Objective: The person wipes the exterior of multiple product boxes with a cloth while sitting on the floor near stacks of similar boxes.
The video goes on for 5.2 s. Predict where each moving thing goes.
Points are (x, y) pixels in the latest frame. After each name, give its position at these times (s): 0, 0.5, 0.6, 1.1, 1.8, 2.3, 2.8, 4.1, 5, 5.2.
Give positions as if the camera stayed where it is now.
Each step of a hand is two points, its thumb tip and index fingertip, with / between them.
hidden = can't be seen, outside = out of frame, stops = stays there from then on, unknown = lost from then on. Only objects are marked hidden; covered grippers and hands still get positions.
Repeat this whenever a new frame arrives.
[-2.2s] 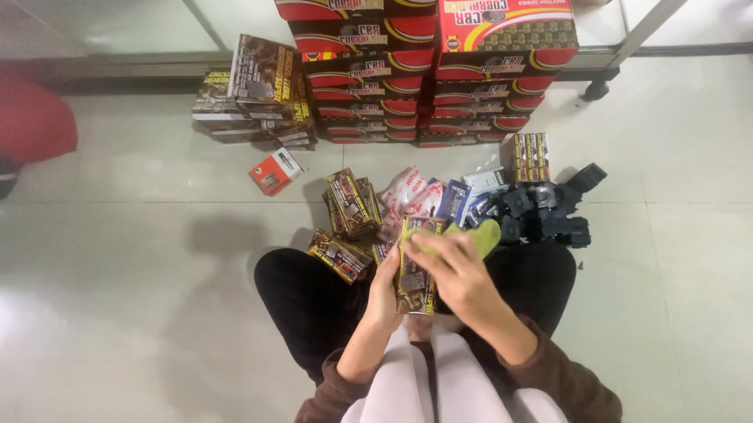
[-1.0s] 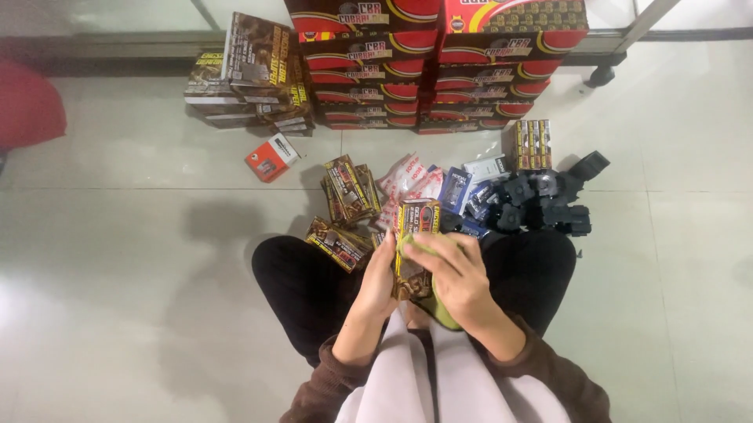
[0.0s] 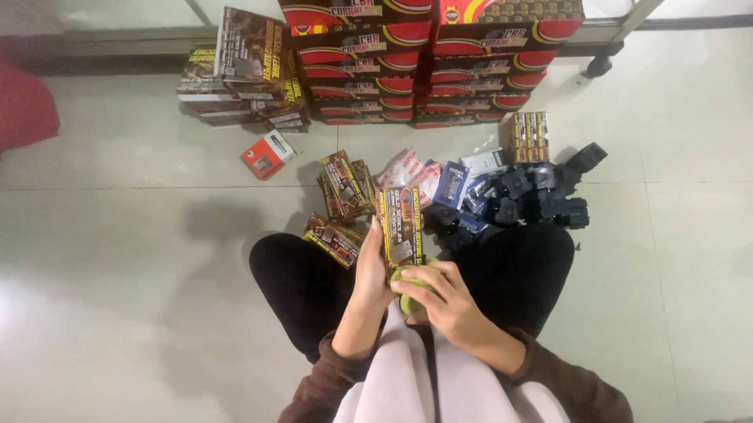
brown and yellow printed box: (402, 233) (413, 235) (405, 233) (407, 235) (403, 235) (414, 249) (417, 245) (409, 252) (392, 242) (406, 252)
green cloth: (413, 289) (439, 262) (420, 285) (431, 263) (407, 291) (430, 219) (418, 244) (438, 271) (405, 301) (419, 290)
left hand: (374, 218)/(405, 213) (388, 215)/(403, 218) (380, 218)/(404, 216) (387, 210)/(403, 212) (377, 220)/(401, 217) (397, 217)/(406, 209) (394, 221)/(411, 216) (390, 242)/(405, 209) (355, 227)/(380, 189) (364, 246)/(391, 204)
right hand: (401, 315)/(397, 282) (418, 274)/(395, 271) (417, 283)/(396, 283) (411, 279)/(385, 279) (400, 291)/(386, 289) (431, 225)/(417, 216) (424, 234)/(407, 231) (436, 212)/(413, 209) (410, 285)/(391, 286) (423, 247)/(403, 245)

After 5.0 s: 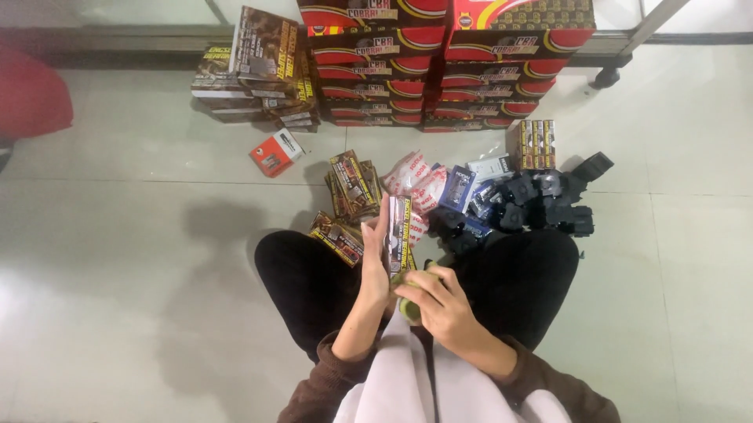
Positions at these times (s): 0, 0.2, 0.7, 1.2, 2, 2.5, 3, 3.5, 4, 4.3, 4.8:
brown and yellow printed box: (400, 241) (413, 252) (406, 245) (412, 263) (425, 272) (414, 282) (387, 259) (397, 263) (383, 241) (381, 241) (388, 231)
green cloth: (411, 301) (425, 290) (411, 306) (424, 242) (455, 256) (465, 246) (417, 270) (415, 219) (413, 304) (406, 255) (418, 269)
left hand: (365, 225)/(390, 189) (372, 245)/(399, 204) (377, 237)/(398, 202) (422, 260)/(409, 217) (437, 299)/(431, 239) (407, 286)/(426, 243) (366, 233)/(407, 216) (373, 235)/(387, 221) (358, 223)/(385, 201) (352, 215)/(376, 203) (364, 220)/(396, 201)
right hand: (416, 285)/(397, 285) (430, 248)/(411, 245) (412, 290)/(403, 287) (426, 240)/(409, 239) (453, 260)/(430, 267) (477, 225)/(466, 218) (421, 276)/(413, 264) (417, 221)/(407, 213) (412, 275)/(402, 265) (410, 256)/(399, 250) (403, 283)/(399, 282)

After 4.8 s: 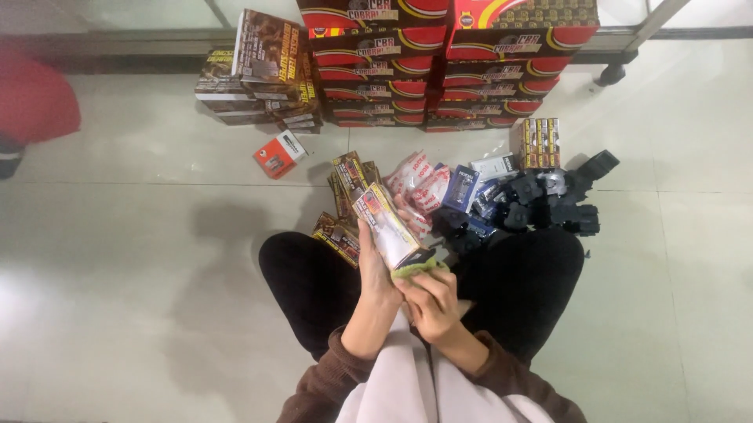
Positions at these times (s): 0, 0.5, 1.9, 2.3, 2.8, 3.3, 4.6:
brown and yellow printed box: (388, 229) (389, 236) (411, 268) (408, 269) (419, 271) (414, 261) (413, 257)
green cloth: (418, 267) (423, 259) (422, 268) (411, 275) (414, 261) (440, 274) (439, 283)
left hand: (364, 218)/(396, 199) (363, 220)/(396, 211) (417, 250)/(436, 222) (363, 238)/(413, 209) (400, 233)/(429, 206) (390, 227)/(417, 192) (388, 230)/(409, 191)
right hand: (403, 281)/(399, 280) (415, 271)/(406, 270) (420, 268)/(419, 265) (408, 288)/(402, 283) (420, 267)/(413, 259) (435, 252)/(431, 239) (425, 263)/(430, 254)

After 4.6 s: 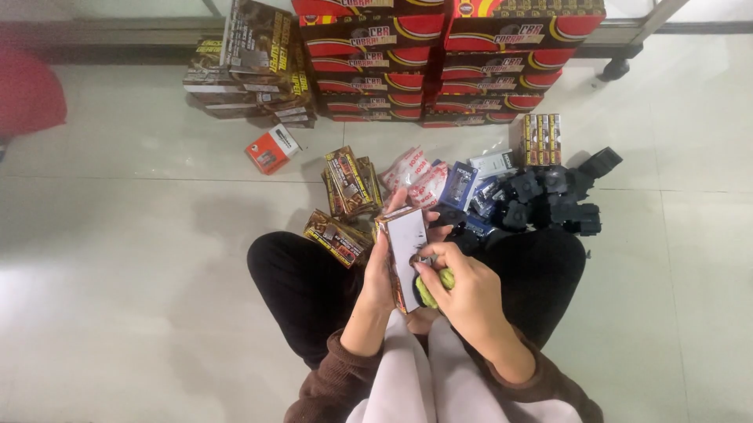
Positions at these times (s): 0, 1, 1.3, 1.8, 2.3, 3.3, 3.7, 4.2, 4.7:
brown and yellow printed box: (407, 260) (407, 246) (411, 246) (413, 254) (385, 274) (387, 271) (399, 273) (412, 272) (413, 263)
green cloth: (434, 287) (479, 273) (480, 269) (457, 250) (413, 317) (414, 294) (415, 266) (426, 266) (429, 257)
left hand: (381, 232)/(405, 191) (385, 213)/(398, 196) (388, 214)/(403, 196) (389, 220)/(414, 195) (352, 243)/(381, 205) (357, 247)/(380, 197) (369, 245)/(398, 200) (387, 242)/(413, 197) (388, 228)/(421, 193)
right hand: (420, 266)/(426, 257) (474, 242)/(485, 241) (478, 233)/(478, 235) (473, 232)/(465, 230) (407, 316)/(404, 306) (406, 301)/(409, 281) (418, 267)/(414, 255) (427, 264)/(425, 254) (428, 259)/(428, 252)

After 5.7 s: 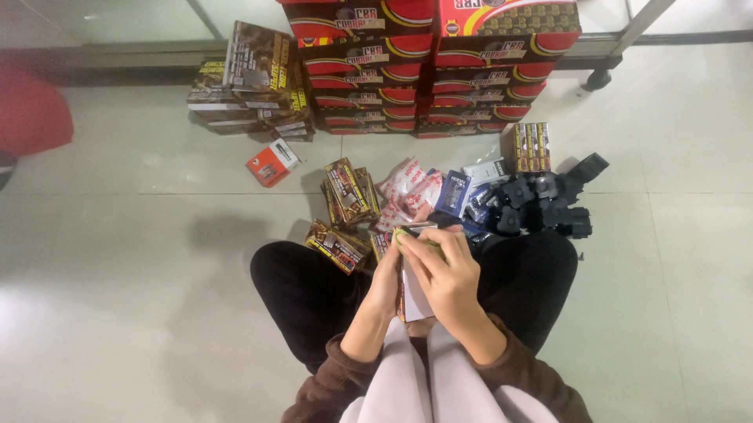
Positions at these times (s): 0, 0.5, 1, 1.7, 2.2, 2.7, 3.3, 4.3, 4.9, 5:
brown and yellow printed box: (415, 273) (411, 269) (391, 258) (385, 249) (378, 250) (383, 254) (392, 265) (272, 187) (307, 211) (307, 213)
green cloth: (407, 237) (403, 247) (414, 261) (399, 279) (404, 300) (411, 306) (431, 287) (337, 254) (324, 240) (325, 240)
left hand: (402, 226)/(424, 229) (389, 234)/(415, 216) (356, 226)/(385, 192) (351, 214)/(372, 186) (342, 217)/(371, 186) (352, 220)/(384, 192) (362, 228)/(398, 203) (261, 188)/(248, 189) (299, 210)/(290, 205) (302, 213)/(290, 207)
right hand: (408, 241)/(401, 235) (402, 253)/(398, 248) (413, 264)/(409, 261) (402, 285)/(400, 277) (397, 289)/(403, 285) (410, 282)/(411, 277) (419, 263)/(415, 262) (300, 211)/(309, 195) (305, 203)/(307, 194) (304, 204)/(306, 195)

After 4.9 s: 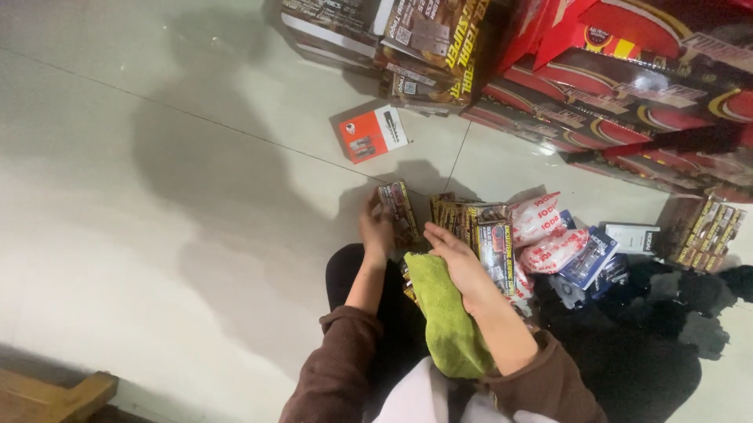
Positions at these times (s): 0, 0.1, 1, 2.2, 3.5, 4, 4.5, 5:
green cloth: (446, 315) (446, 315) (445, 316) outside (634, 305) (656, 318) (689, 335) (681, 373)
small orange and white box: (373, 134) (373, 134) (385, 138) (673, 364) outside outside outside hidden
bundle of three brown and yellow boxes: (705, 234) (705, 234) (705, 234) (705, 234) (696, 227) (717, 230) outside (626, 276)
left hand: (387, 206)/(375, 190) (388, 207)/(373, 191) (389, 164)/(359, 127) (686, 382)/(617, 325) (679, 240)/(656, 223) (696, 242)/(674, 223) (748, 283)/(724, 253) (619, 300)/(603, 276)
right hand: (433, 254)/(428, 225) (431, 254)/(425, 224) (430, 250)/(416, 226) (683, 397)/(664, 369) (680, 245)/(698, 247) (710, 256)/(732, 250) (744, 291)/outside (637, 298)/(650, 279)

